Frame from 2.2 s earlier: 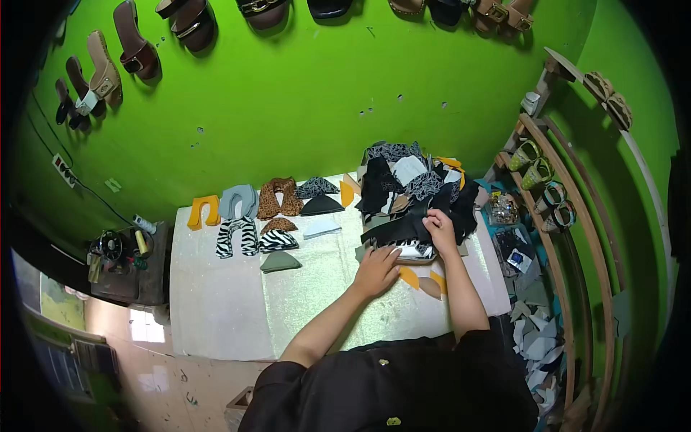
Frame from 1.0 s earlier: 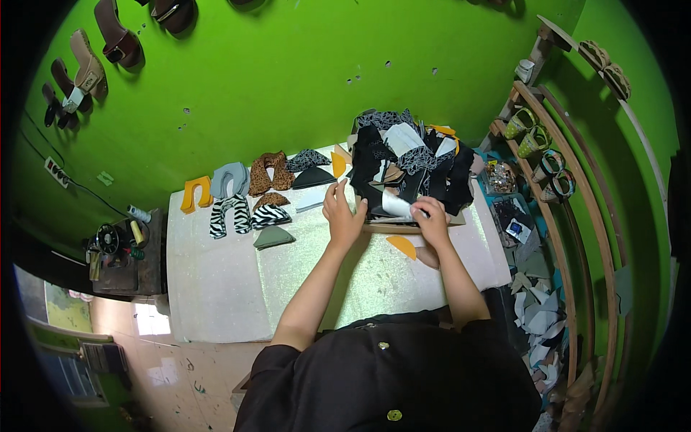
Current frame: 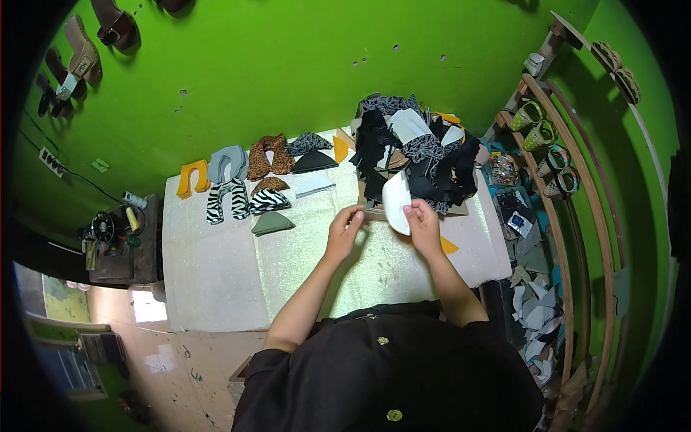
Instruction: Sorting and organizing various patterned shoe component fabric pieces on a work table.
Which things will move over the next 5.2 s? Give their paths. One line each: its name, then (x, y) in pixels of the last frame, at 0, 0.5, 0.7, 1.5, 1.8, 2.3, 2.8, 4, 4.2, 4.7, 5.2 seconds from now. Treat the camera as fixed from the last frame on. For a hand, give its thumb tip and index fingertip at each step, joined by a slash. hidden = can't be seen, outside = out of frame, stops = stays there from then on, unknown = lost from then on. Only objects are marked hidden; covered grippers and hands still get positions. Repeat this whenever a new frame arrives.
tan half-moon piece: (396, 202) (357, 271) (360, 272) (343, 277) (344, 277) (343, 276) (340, 279) (355, 280) (356, 280) (348, 283) (348, 283)
tan half-moon piece: (429, 246) (429, 246) (429, 246) (429, 246) (429, 246) (429, 246) (429, 246) (434, 241) (434, 242) (424, 241) (354, 265)
left hand: (360, 213)/(364, 206) (340, 265)/(339, 260) (348, 277)/(342, 273) (338, 275)/(336, 272) (338, 278)/(336, 275) (338, 280)/(333, 269) (334, 281)/(336, 275) (358, 292)/(355, 267) (360, 290)/(356, 266) (343, 285)/(339, 267) (345, 263)/(344, 256)
right hand: (404, 207)/(402, 208) (368, 286)/(366, 277) (379, 269)/(379, 258) (358, 276)/(358, 272) (355, 280)/(357, 277) (357, 279)/(360, 274) (359, 279)/(355, 276) (437, 244)/(444, 240) (441, 245)/(445, 243) (435, 240)/(438, 240) (368, 263)/(369, 257)

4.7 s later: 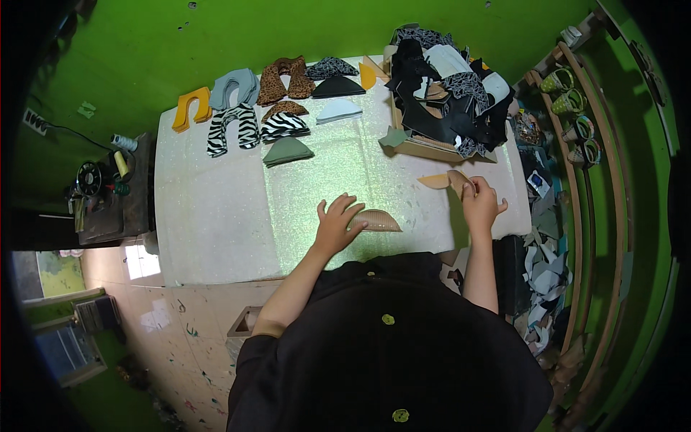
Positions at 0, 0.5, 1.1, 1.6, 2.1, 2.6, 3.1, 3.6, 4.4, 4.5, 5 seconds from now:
tan half-moon piece: (459, 184) (388, 203) (374, 214) (370, 216) (373, 221) (373, 222) (374, 225) (368, 213) (367, 206) stops
left hand: (365, 227)/(361, 206) (374, 200)/(371, 193) (341, 229)/(342, 221) (336, 221)/(330, 207) (356, 224)/(350, 224) (350, 235)/(348, 225) (363, 240)/(358, 215) (360, 228)/(358, 207) (370, 227)/(370, 208) (371, 227)/(371, 208) (363, 208)/(364, 195)
right hand: (469, 185)/(471, 185) (399, 201)/(399, 196) (390, 209)/(390, 206) (385, 212)/(385, 211) (388, 222)/(395, 224) (398, 238)/(396, 225) (390, 237)/(391, 212) (379, 223)/(382, 204) (436, 110)/(436, 106) (436, 102)/(437, 93) (441, 108)/(436, 100)

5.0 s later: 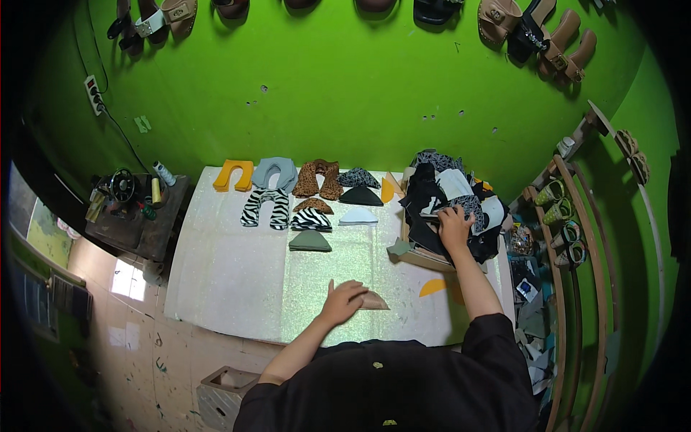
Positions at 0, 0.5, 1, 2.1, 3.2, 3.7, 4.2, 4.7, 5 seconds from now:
tan half-moon piece: (442, 214) (414, 256) (373, 269) (370, 282) (366, 300) (360, 299) (361, 300) (368, 300) (370, 299)
left hand: (364, 301)/(367, 291) (380, 275)/(379, 261) (369, 279)/(366, 273) (355, 285)/(359, 278) (357, 309)/(360, 287) stops
right hand: (443, 224)/(440, 217) (431, 261)/(424, 252) (382, 284)/(380, 270) (383, 288)/(380, 279) (371, 311)/(377, 290) (365, 318)/(367, 296) (366, 313)/(363, 294) (378, 301)/(378, 284) (438, 225)/(439, 215)

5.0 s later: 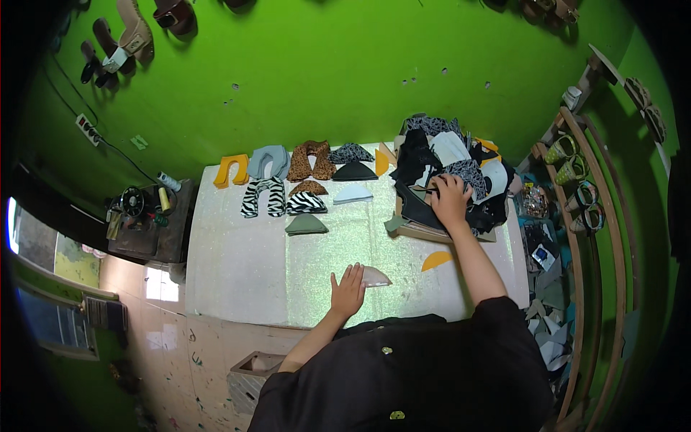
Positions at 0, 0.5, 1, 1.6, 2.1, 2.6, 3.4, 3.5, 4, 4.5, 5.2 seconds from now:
tan half-moon piece: hidden (417, 192) (396, 290) (369, 270) (367, 276) (367, 276) (373, 275) (373, 275) (370, 278) hidden hidden
tan half-moon piece: hidden hidden (432, 200) (432, 200) (432, 200) (432, 200) (430, 195) (436, 180) (377, 258) (367, 274) (368, 277)
left hand: (363, 286)/(360, 268) (365, 279)/(360, 259) (387, 285)/(388, 273) (355, 277)/(349, 281) (356, 283)/(345, 275) (362, 292)/(353, 272) (366, 284)/(366, 278) (366, 284)/(366, 278) (361, 261)/(358, 251) (352, 280)/(346, 281) (364, 292)/(358, 269)
right hand: (435, 194)/(435, 184) (432, 201)/(431, 199) (391, 280)/(387, 274) (382, 275)/(388, 277) (379, 284)/(387, 271) (377, 289)/(379, 270) (435, 198)/(436, 198) (441, 189)/(442, 188) (382, 251)/(372, 245) (377, 276)/(385, 277) (372, 291)/(373, 265)

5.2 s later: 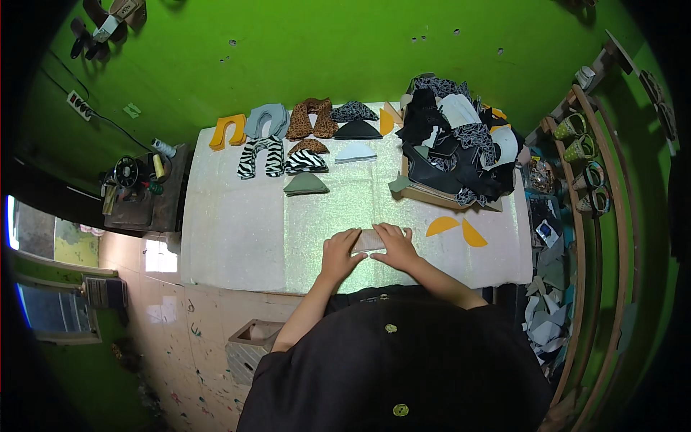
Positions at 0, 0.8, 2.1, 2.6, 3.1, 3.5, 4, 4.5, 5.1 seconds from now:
bunch of tan half-moon pieces: hidden hidden hidden (438, 162) (402, 201) (376, 227) (377, 236) (414, 208) (385, 234)
black U-shaped fabric piece: (434, 177) (432, 178) (436, 154) (441, 144) (441, 160) stops
left hand: (365, 257)/(359, 232) (375, 250)/(376, 241) (373, 237)/(378, 224) (407, 199)/(409, 182) (409, 203)/(405, 181) (370, 235)/(378, 200) (359, 240)/(363, 230) (357, 246)/(355, 254) (355, 246)/(347, 241)
right hand: (374, 256)/(374, 228) (434, 182)/(439, 165) (440, 186)/(443, 183) (456, 162)/(455, 160) (417, 191)/(419, 190) (388, 236)/(391, 224) (394, 237)/(395, 234) (428, 214)/(427, 212) (402, 233)/(401, 228)

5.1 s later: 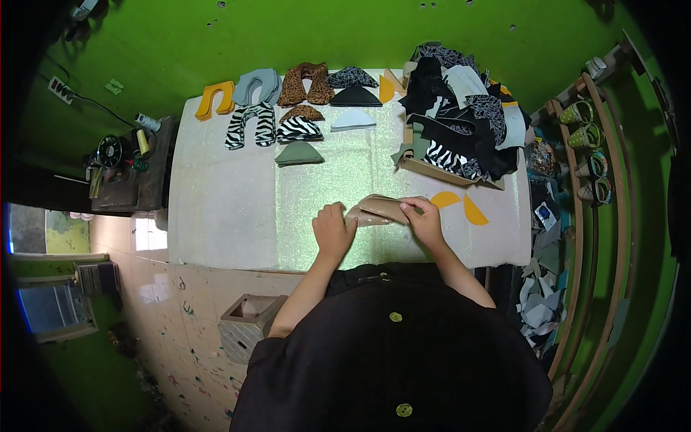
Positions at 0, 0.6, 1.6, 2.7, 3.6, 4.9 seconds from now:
bunch of tan half-moon pieces: (384, 207) (370, 220) (367, 217) (366, 214) (369, 214) (360, 214)
left hand: (351, 220)/(344, 214) (362, 229)/(362, 218) (348, 237)/(357, 229) (336, 215)/(339, 213) (344, 216)/(351, 218) (349, 224)/(337, 207)
right hand: (402, 207)/(402, 202) (383, 221)/(384, 218) (380, 220)/(376, 216) (380, 202)/(376, 201) (383, 204)/(381, 203) (376, 220)/(374, 202)

